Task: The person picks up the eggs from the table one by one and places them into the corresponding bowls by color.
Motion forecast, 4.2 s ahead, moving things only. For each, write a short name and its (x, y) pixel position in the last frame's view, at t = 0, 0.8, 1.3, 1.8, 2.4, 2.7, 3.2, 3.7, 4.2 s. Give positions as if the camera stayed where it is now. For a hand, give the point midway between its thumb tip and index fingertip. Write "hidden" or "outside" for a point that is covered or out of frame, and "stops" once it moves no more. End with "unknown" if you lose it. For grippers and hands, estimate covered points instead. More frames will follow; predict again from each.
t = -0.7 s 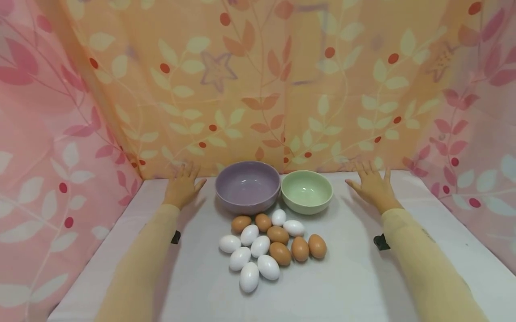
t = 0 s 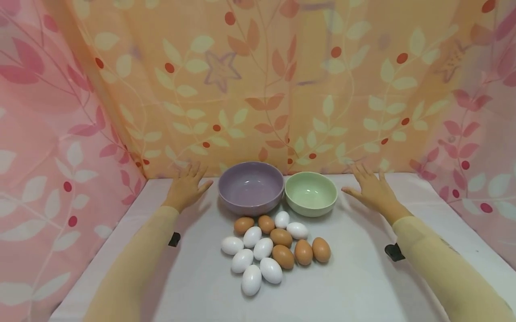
left hand: (207, 174) (208, 178) (207, 177) (210, 181) (216, 184) stops
right hand: (347, 178) (338, 187) (337, 194) (333, 200) (328, 219) (326, 224) (320, 233) (319, 240) (319, 245)

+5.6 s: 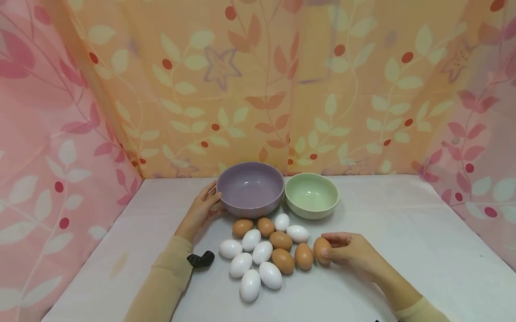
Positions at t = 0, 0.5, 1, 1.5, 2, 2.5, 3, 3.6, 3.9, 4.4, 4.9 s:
brown egg: (322, 250) (324, 231) (315, 201) (306, 190) (301, 192) (299, 195) stops
right hand: (321, 245) (323, 225) (314, 196) (305, 185) (298, 189) (297, 192) (296, 194) (302, 188) (308, 204) (313, 231) (309, 243)

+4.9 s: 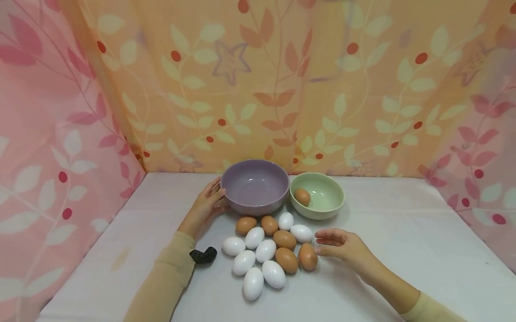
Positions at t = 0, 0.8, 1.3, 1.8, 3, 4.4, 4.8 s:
brown egg: (308, 257) (308, 256) (307, 257) (308, 256) (318, 206) (314, 185) (311, 187)
right hand: (315, 243) (311, 252) (307, 253) (307, 254) (319, 201) (314, 181) (311, 182)

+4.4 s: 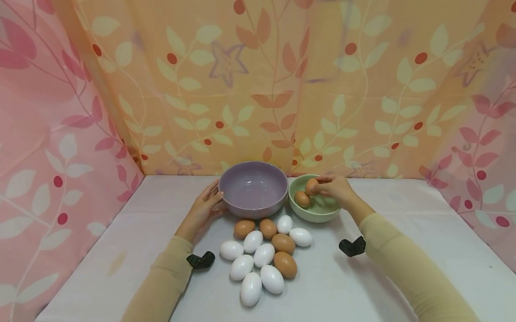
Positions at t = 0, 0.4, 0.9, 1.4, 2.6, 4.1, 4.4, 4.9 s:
right hand: (313, 183) (310, 184) (308, 187) (310, 187) (314, 222) (302, 235) (302, 236) (300, 230)

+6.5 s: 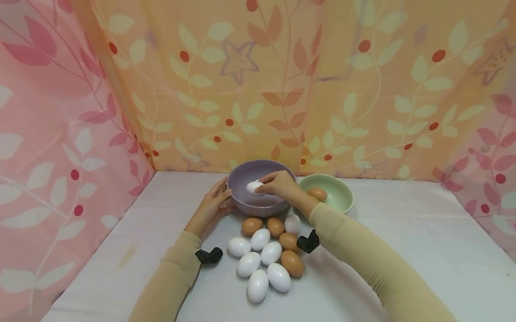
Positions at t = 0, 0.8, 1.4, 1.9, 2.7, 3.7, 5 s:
white egg: (256, 187) (253, 197) (254, 198) (254, 194) stops
right hand: (255, 188) (252, 197) (252, 199) (255, 188) (295, 220) (298, 234) (294, 239)

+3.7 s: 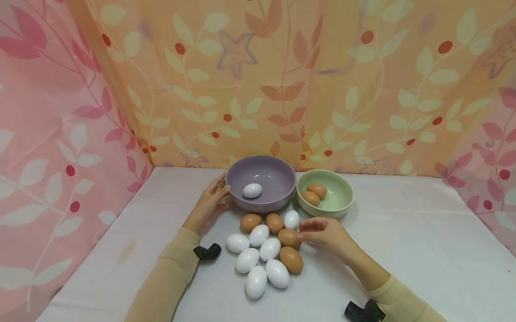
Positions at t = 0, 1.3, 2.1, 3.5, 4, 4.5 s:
brown egg: (289, 238) (290, 238) (312, 201) (311, 187) (309, 192) (312, 196)
right hand: (297, 231) (293, 236) (315, 199) (313, 186) stops

